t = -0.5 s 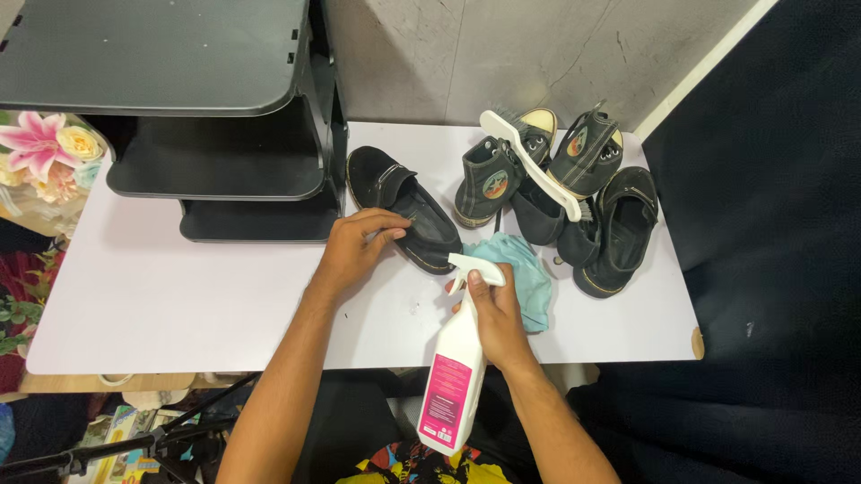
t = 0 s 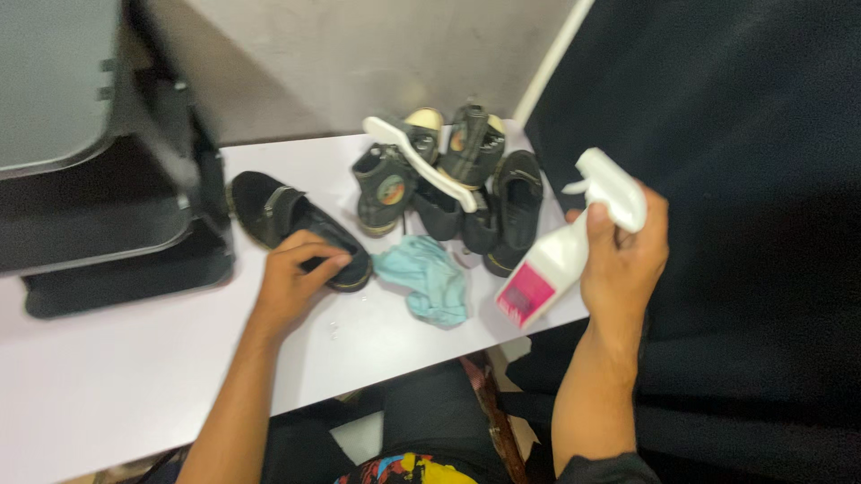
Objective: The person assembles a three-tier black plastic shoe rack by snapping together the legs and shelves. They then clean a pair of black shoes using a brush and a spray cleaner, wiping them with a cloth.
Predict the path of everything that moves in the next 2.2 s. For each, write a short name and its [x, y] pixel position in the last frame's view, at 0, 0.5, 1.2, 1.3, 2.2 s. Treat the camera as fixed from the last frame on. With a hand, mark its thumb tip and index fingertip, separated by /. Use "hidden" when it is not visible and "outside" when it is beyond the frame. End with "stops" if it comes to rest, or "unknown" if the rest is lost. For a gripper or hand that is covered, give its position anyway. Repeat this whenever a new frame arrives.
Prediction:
white spray bottle with pink label: [565, 253] [606, 221] [606, 230] stops
light blue cloth: [425, 277] [425, 277] [408, 275] [403, 270] [314, 300]
right hand: [596, 204]/[612, 184] [639, 181]/[668, 165] [420, 290]/[414, 264] [417, 273]/[413, 253] [355, 302]/[341, 286]

